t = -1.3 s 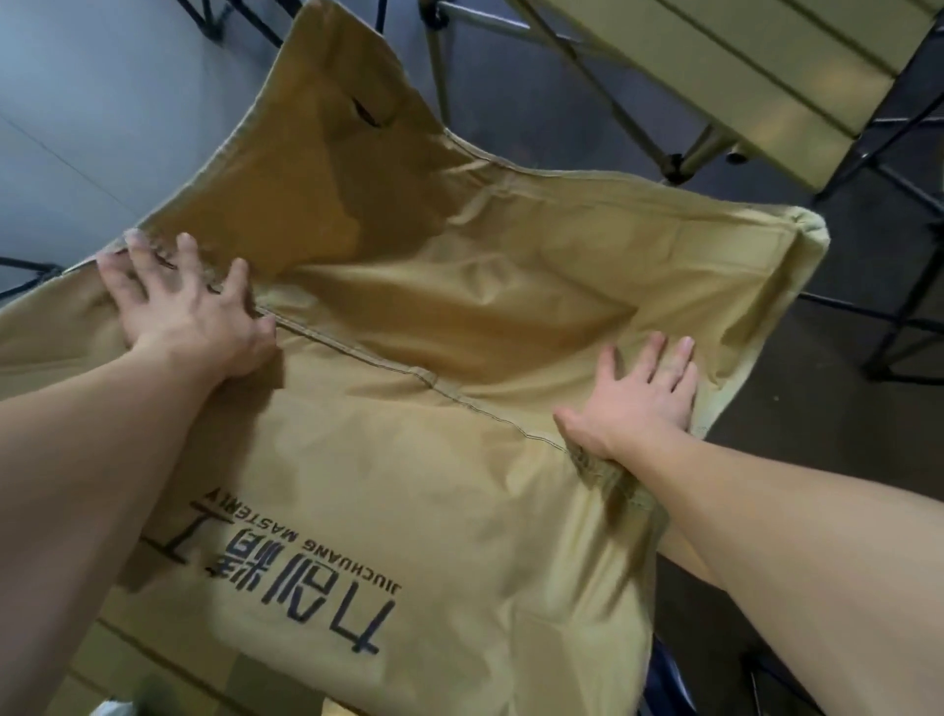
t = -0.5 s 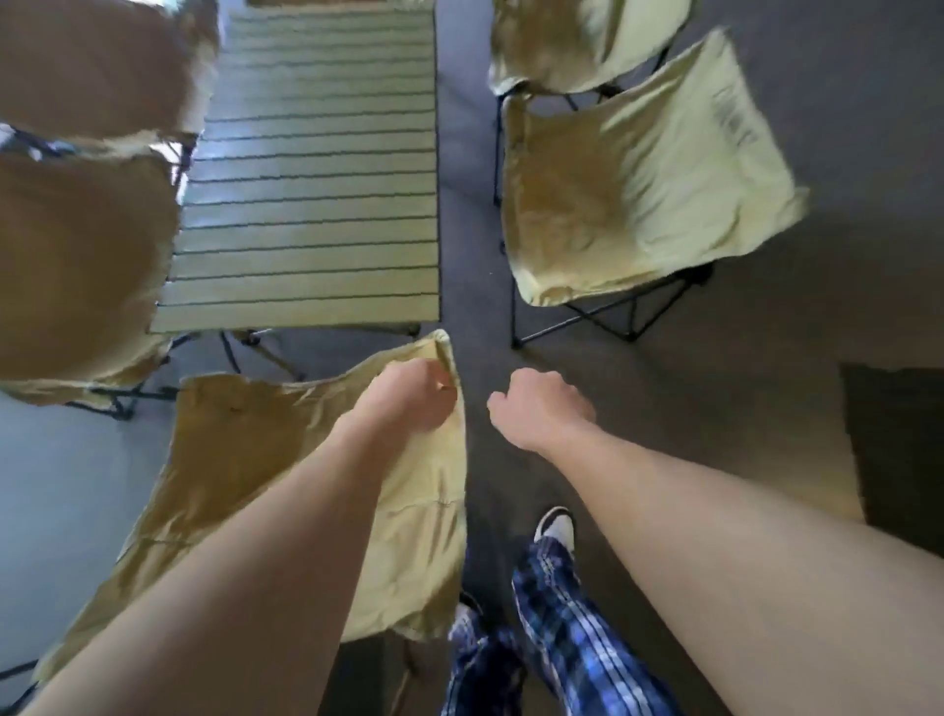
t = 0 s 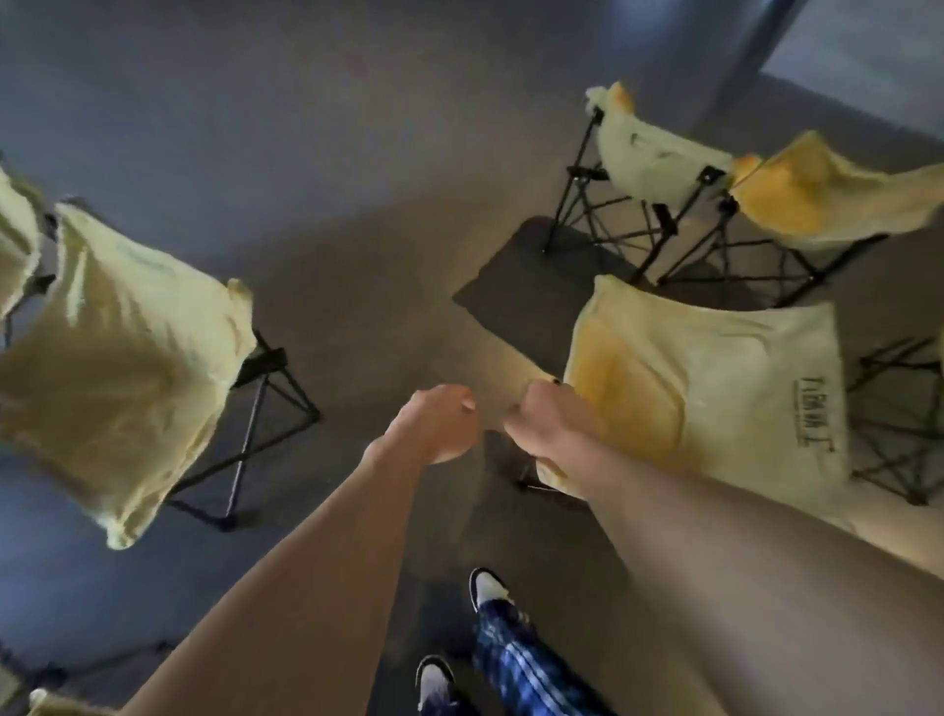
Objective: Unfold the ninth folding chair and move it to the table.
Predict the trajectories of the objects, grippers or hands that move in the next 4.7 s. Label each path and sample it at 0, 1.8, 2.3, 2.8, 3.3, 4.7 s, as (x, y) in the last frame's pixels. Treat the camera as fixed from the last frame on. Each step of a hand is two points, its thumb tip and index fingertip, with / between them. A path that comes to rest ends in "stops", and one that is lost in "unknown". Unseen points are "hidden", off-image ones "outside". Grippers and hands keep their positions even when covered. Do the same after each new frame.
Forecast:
khaki fabric folding chair: (693, 399) (769, 377) (822, 446) outside outside outside
left hand: (470, 413)/(481, 410) (832, 437)/(819, 447) (856, 556)/(843, 554) outside outside outside
right hand: (516, 409)/(520, 411) (812, 390)/(803, 392) (811, 426)/(799, 409) (863, 611)/(825, 593) (767, 662)/(729, 638) (567, 621)/(547, 599)

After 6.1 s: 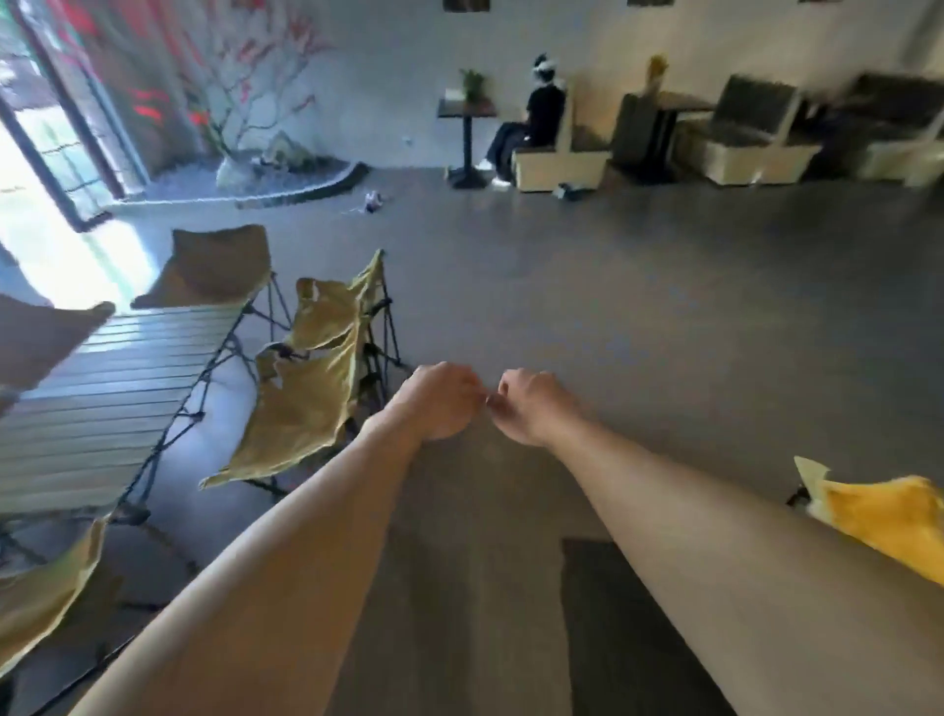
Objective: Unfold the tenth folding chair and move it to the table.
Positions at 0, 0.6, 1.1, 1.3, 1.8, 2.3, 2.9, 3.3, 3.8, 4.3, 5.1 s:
khaki fabric folding chair: (882, 520) (882, 520) (882, 520) (882, 520) outside (848, 489) (678, 672) outside outside hidden hidden
left hand: (477, 388)/(484, 397) outside (880, 462)/(873, 460) (841, 512)/(867, 509) (811, 493)/(815, 501) (720, 511)/(719, 522) outside outside unknown
right hand: (487, 398)/(503, 403) outside outside (881, 552)/(910, 611) (907, 633)/(895, 634) (857, 586)/(845, 590) outside outside outside outside outside

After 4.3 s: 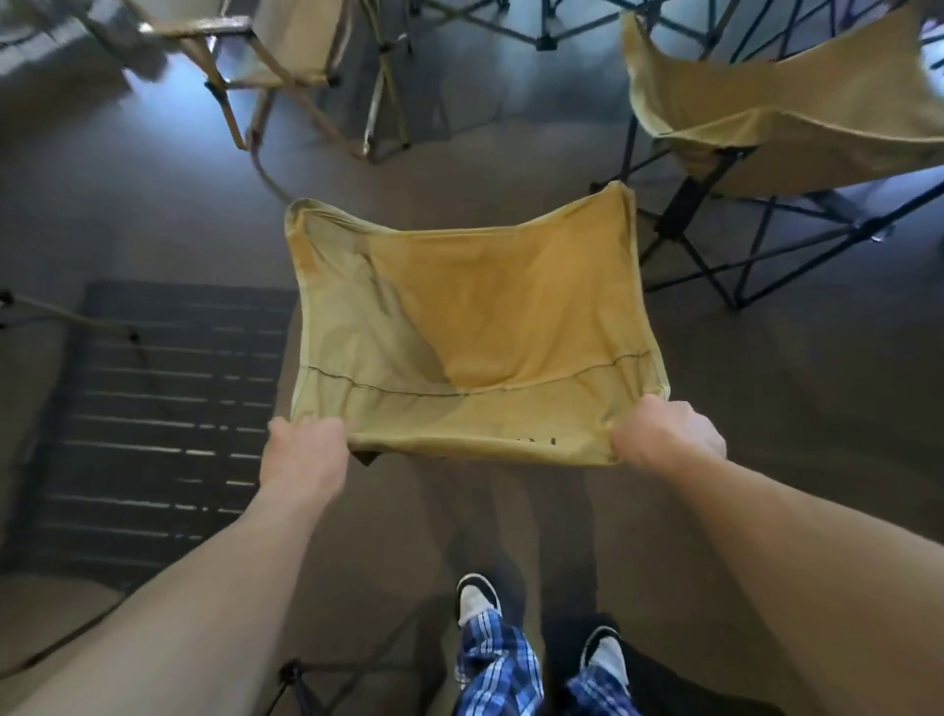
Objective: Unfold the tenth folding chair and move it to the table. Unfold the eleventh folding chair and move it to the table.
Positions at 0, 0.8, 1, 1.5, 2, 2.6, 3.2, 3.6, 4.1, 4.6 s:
khaki fabric folding chair: (472, 332) (461, 48) (457, 21) (439, 19) (431, 9) outside hidden hidden hidden hidden
left hand: (315, 437)/(330, 447) (326, 154)/(336, 176) (333, 139)/(339, 153) (315, 141)/(328, 162) (336, 160)/(331, 165) (90, 118)/(118, 153) outside outside outside outside
right hand: (642, 434)/(640, 434) (585, 135)/(591, 136) (582, 119)/(586, 119) (574, 131)/(589, 141) (558, 130)/(578, 139) (176, 24)/(203, 38) outside outside outside outside

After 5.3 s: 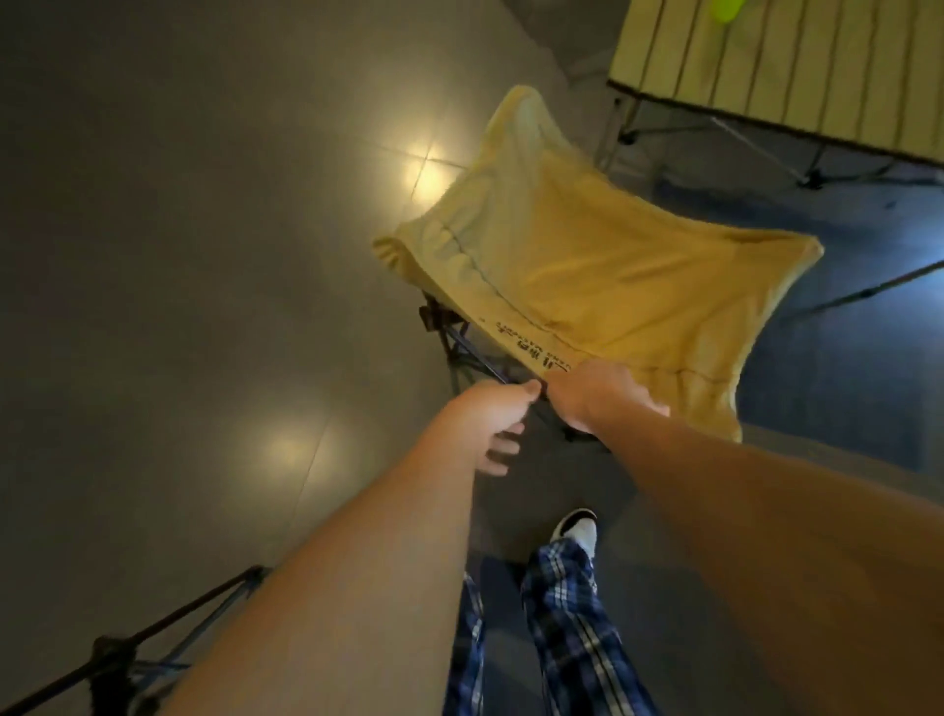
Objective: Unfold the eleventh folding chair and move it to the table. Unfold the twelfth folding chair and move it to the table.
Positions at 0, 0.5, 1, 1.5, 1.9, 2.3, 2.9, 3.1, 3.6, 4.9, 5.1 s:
khaki fabric folding chair: (605, 281) (665, 285) (690, 302) (686, 304) (681, 299) (681, 294) (641, 286) stops
khaki fabric folding chair: (125, 657) (125, 657) (125, 657) (125, 657) (125, 657) (125, 657) (125, 657) (125, 657) outside outside outside
left hand: (541, 384)/(522, 409) (542, 334)/(505, 318) (608, 343)/(598, 302) (589, 350)/(592, 368) (586, 318)/(583, 351) (581, 304)/(569, 336) (372, 506)/(352, 483) outside outside outside outside
right hand: (566, 373)/(586, 392) (782, 443)/(776, 421) (898, 482)/(872, 456) (890, 489)/(869, 464) (887, 480)/(859, 460) (883, 466)/(858, 445) (528, 450)/(520, 434) (335, 633)/(336, 600) outside outside outside

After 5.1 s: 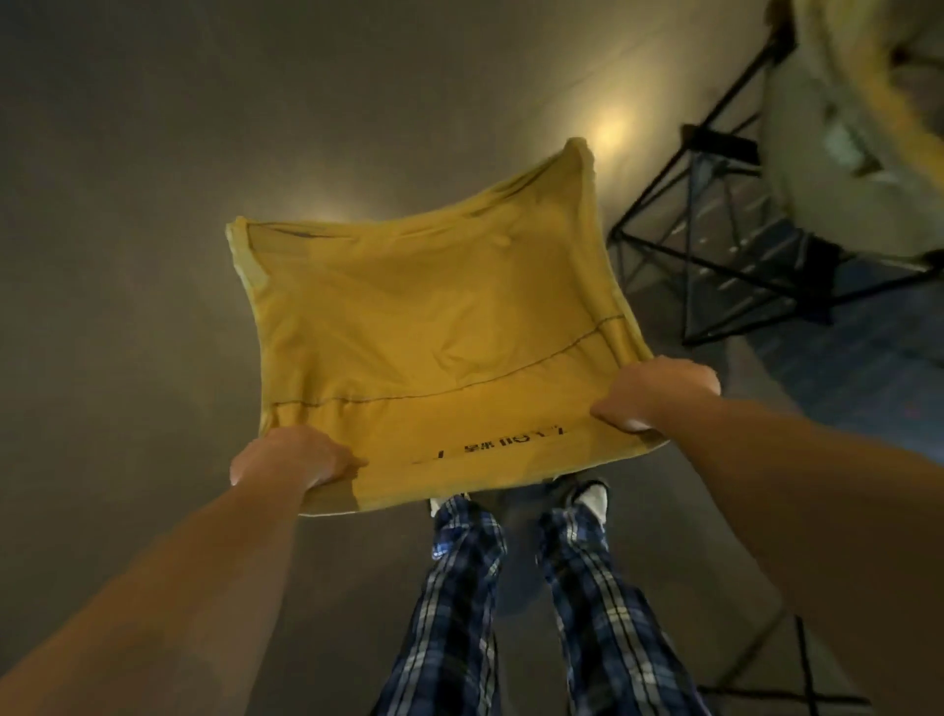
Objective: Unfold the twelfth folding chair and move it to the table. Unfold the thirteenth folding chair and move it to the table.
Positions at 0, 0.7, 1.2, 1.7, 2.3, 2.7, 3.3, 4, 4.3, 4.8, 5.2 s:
khaki fabric folding chair: (443, 340) (756, 490) (912, 520) outside (918, 443) (905, 439) (873, 448) (873, 448) hidden hidden hidden
left hand: (355, 448)/(301, 446) (796, 544)/(733, 496) outside outside outside outside outside outside outside outside outside
right hand: (605, 396)/(628, 394) outside outside outside outside outside outside unknown

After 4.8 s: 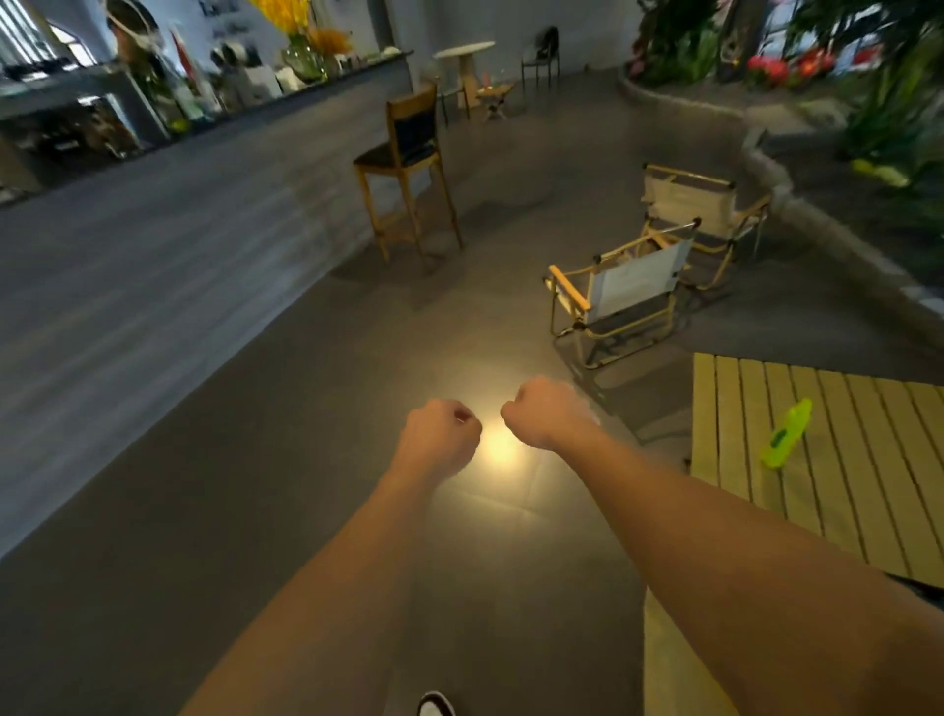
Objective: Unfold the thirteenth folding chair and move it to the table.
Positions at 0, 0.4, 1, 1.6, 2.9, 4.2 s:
wood-armed canvas folding chair: (622, 288) (622, 288) (622, 288) (622, 288) (629, 299) (723, 338)
left hand: (466, 419)/(480, 426) (472, 283)/(479, 294) (608, 201)/(610, 214) (649, 174)/(649, 183) (638, 267)/(632, 275) (817, 253)/(831, 268)
right hand: (513, 408)/(520, 418) (520, 272)/(533, 283) (660, 203)/(662, 214) (695, 164)/(703, 174) (685, 230)/(687, 231) (709, 238)/(700, 240)

